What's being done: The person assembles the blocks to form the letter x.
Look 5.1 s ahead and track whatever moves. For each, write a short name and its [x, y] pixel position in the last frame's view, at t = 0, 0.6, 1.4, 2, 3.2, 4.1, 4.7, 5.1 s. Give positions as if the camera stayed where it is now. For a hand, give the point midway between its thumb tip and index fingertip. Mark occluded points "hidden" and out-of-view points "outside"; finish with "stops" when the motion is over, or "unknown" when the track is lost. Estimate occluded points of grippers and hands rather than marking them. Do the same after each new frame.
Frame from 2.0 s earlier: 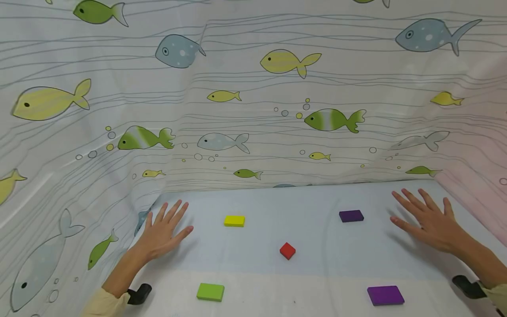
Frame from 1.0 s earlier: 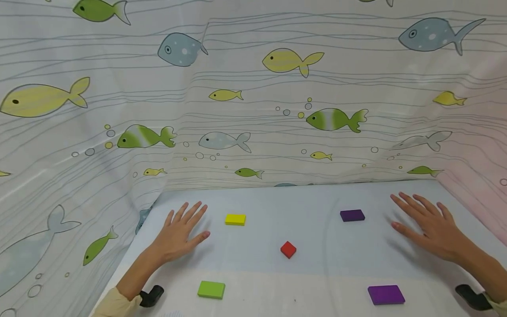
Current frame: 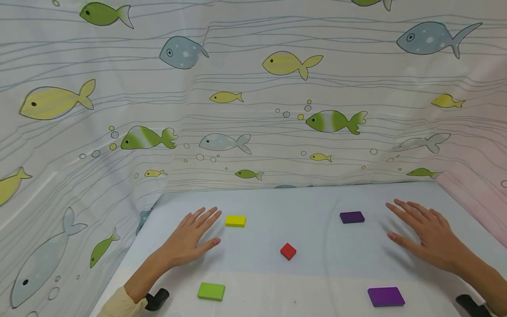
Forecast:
left hand: [215, 227] [220, 229] [229, 232] [237, 235] [249, 241] [258, 243] [263, 244] [264, 243]
right hand: [385, 221] [382, 225] [379, 233] [376, 239] [367, 257] [364, 269] [364, 278] [364, 284]

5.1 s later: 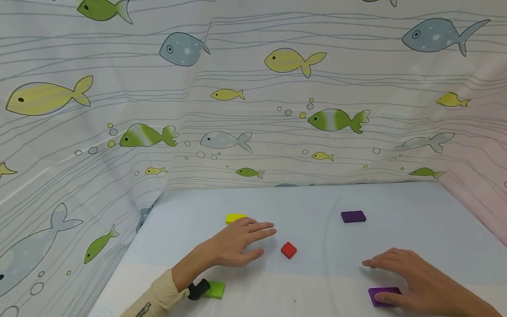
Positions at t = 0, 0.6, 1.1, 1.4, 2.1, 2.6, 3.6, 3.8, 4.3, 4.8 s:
bright purple rectangular block: [387, 296] [387, 296] [387, 296] [387, 296] [387, 296] [387, 296] [386, 296] [386, 296] [382, 293] [378, 287]
left hand: [264, 242] [269, 246] [273, 251] [275, 252] [276, 257] stops
right hand: [365, 284] [368, 290] [369, 294] [370, 295] [374, 300] [376, 301] [376, 302] [374, 301] [370, 298] [366, 292]

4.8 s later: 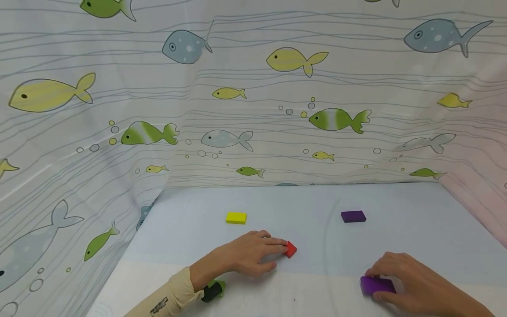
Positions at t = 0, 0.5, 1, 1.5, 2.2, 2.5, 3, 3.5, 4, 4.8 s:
bright purple rectangular block: [378, 286] [372, 278] [364, 279] [365, 279] [365, 278] [364, 276] [360, 269] [350, 263] [340, 261] [325, 256]
right hand: [366, 291] [365, 283] [361, 283] [358, 283] [357, 284] [357, 280] [354, 273] [346, 269] [335, 266] [319, 260]

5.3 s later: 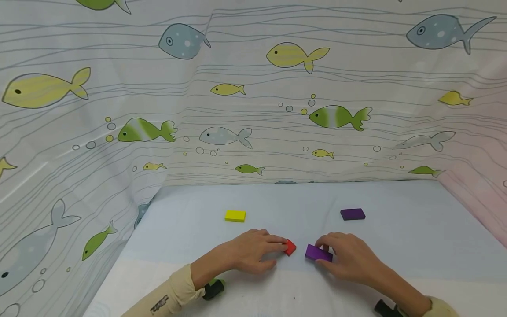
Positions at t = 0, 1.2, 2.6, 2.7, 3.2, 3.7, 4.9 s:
bright purple rectangular block: [319, 254] [308, 254] [302, 258] stops
right hand: [312, 258] [301, 258] [297, 263] [297, 263] [296, 263] [296, 254] [290, 266]

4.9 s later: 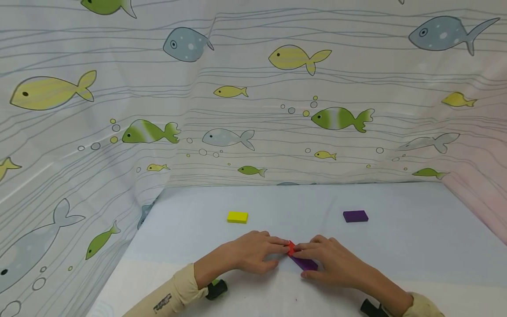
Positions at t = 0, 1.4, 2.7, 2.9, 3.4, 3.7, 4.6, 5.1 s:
left hand: [280, 258] [279, 257] [242, 272] [237, 276] [226, 283] [221, 286] [218, 293] [217, 293]

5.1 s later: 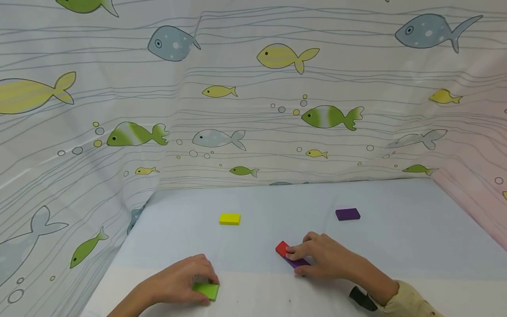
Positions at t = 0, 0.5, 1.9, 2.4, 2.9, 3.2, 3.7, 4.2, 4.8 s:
lime green rectangular block: [205, 291] [205, 290] [231, 276] [240, 269] [247, 264] [251, 262] [261, 259] [267, 257] [269, 256]
left hand: [208, 298] [210, 297] [234, 279] [243, 272] [251, 267] [255, 265] [264, 262] [268, 258] [271, 257]

